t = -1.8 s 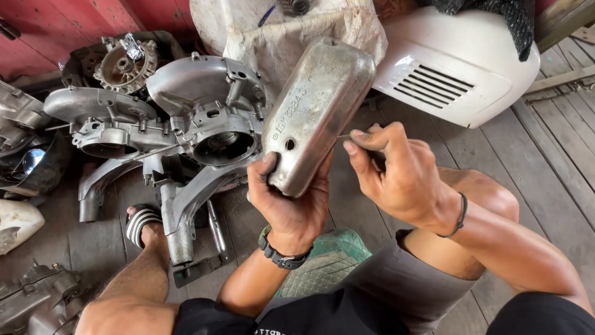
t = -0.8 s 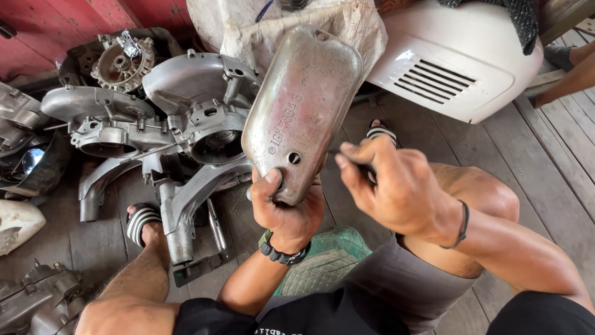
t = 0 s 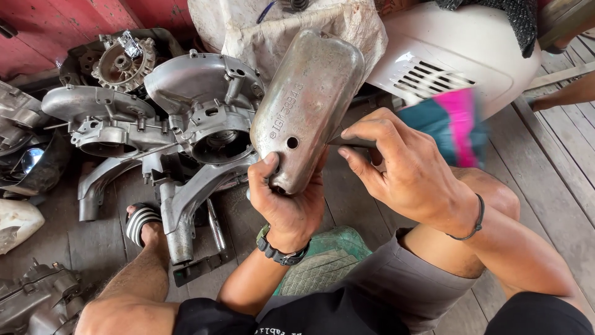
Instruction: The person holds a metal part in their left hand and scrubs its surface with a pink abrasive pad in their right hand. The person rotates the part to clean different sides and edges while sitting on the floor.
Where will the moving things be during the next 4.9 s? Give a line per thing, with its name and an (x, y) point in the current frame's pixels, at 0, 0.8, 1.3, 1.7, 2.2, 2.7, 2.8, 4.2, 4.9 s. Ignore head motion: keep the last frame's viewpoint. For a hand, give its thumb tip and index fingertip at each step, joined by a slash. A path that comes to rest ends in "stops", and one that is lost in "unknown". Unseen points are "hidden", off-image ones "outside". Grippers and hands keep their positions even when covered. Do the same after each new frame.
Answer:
small thin dark scraping tool: (353, 142) (352, 142) (350, 143) (346, 151) (351, 147) (350, 152) (347, 158) (351, 151) (346, 157)
right hand: (344, 153)/(351, 131) (341, 142)/(354, 130) (338, 144)/(348, 131) (336, 150)/(344, 138) (341, 145)/(351, 134) (336, 154)/(345, 140) (336, 155)/(345, 141) (341, 149)/(349, 139) (334, 157)/(344, 145)

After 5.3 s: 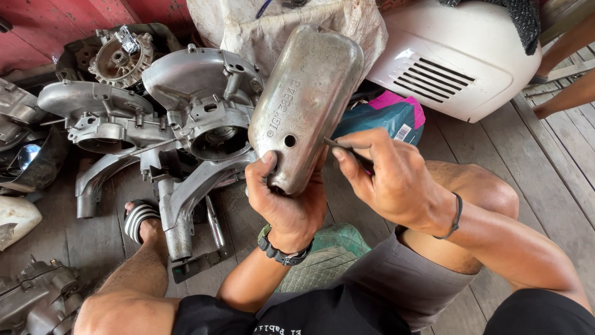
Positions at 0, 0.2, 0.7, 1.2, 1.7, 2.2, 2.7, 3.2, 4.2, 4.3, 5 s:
small thin dark scraping tool: (349, 151) (349, 151) (354, 147) (358, 143) (358, 145) (353, 149) (370, 136) (362, 132) (344, 152) (349, 138) (346, 143)
right hand: (338, 148)/(346, 139) (337, 149)/(345, 139) (339, 145)/(351, 134) (346, 141)/(359, 132) (346, 143)/(357, 135) (338, 150)/(352, 139) (350, 133)/(366, 127) (343, 132)/(357, 115) (333, 150)/(348, 146) (336, 142)/(356, 138) (337, 140)/(360, 139)

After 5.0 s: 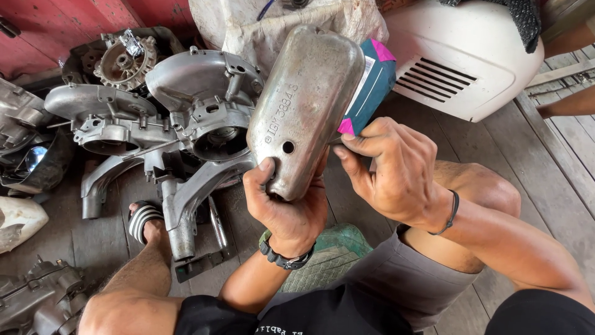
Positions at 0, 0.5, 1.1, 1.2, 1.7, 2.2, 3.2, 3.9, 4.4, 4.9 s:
small thin dark scraping tool: (344, 143) (343, 147) (343, 146) (342, 146) (345, 144) (341, 150) (345, 151) (344, 156) (347, 151) (347, 152)
right hand: (335, 141)/(357, 140) (337, 145)/(356, 144) (339, 145)/(361, 145) (338, 146)/(361, 143) (339, 145)/(363, 140) (336, 149)/(356, 146) (340, 149)/(363, 151) (338, 155)/(360, 155) (341, 150)/(364, 148) (343, 151)/(365, 151)

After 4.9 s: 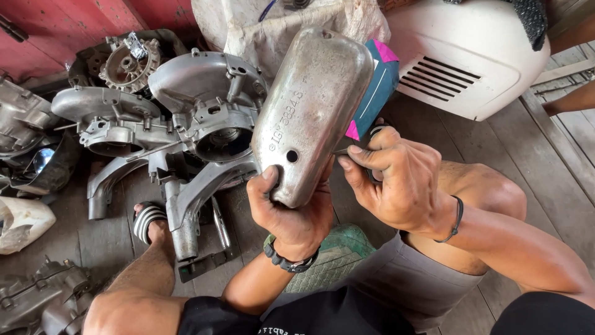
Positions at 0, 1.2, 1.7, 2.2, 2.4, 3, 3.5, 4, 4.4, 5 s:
small thin dark scraping tool: (346, 154) (354, 142) (346, 156) (354, 144) (352, 147) (349, 155) (351, 146) (352, 150) (345, 156) (347, 156)
left hand: (266, 172)/(288, 132) (266, 179)/(283, 135) (269, 181)/(278, 137) (270, 180)/(280, 137) (270, 182)/(279, 138) (268, 181)/(280, 136) (266, 177)/(283, 133) (264, 177)/(284, 132) (265, 172)/(285, 135) (266, 175)/(286, 140)
right hand: (342, 153)/(364, 152) (351, 140)/(373, 145) (340, 156)/(366, 155) (349, 142)/(369, 142) (349, 144)/(368, 144) (344, 152)/(368, 154) (347, 145)/(367, 145) (348, 148)/(369, 150) (339, 154)/(367, 155) (340, 153)/(368, 154)

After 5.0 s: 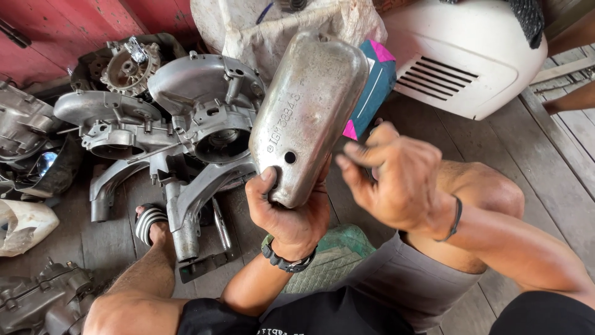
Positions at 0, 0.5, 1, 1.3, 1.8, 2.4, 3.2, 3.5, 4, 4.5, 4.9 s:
stamped silver metal cover: (308, 116) (308, 115) (311, 114) (312, 115) (333, 113) (336, 116) (340, 116) (340, 118) (346, 118) stops
small thin dark scraping tool: (343, 154) (348, 147) (351, 145) (358, 159) (385, 142) (377, 153) (385, 157) (385, 152) (398, 141) (390, 145) (410, 130)
left hand: (264, 173)/(284, 139) (264, 174)/(282, 132) (267, 173)/(289, 134) (267, 172)/(286, 131) (285, 169)/(304, 125) (288, 168)/(308, 125) (289, 171)/(309, 124) (289, 172)/(310, 125) (292, 170)/(313, 129) (292, 171)/(310, 128) (293, 166)/(310, 129)
right hand: (337, 151)/(364, 151) (341, 145)/(365, 145) (345, 143)/(368, 142) (345, 155)/(370, 155) (372, 141)/(401, 143) (373, 151)/(398, 152) (375, 154)/(401, 157) (378, 152)/(405, 156) (392, 138)/(417, 141) (383, 144)/(408, 144) (400, 125)/(425, 128)

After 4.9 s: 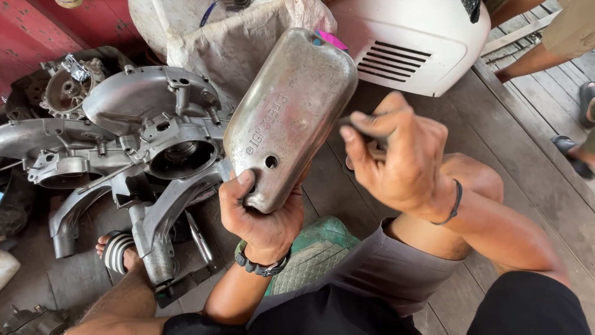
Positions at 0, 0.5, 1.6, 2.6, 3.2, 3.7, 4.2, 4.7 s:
stamped silver metal cover: (290, 117) (288, 117) (276, 114) stops
small thin dark scraping tool: (351, 125) (342, 132) (313, 154) (313, 158) (314, 158) (314, 158) (313, 159) (308, 167)
right hand: (342, 120)/(365, 121) (331, 129)/(353, 127) (306, 152)/(327, 148) (304, 161)/(328, 153) (305, 157)/(329, 155) (305, 158)/(329, 158) (304, 159)/(327, 158) (302, 167)/(326, 164)

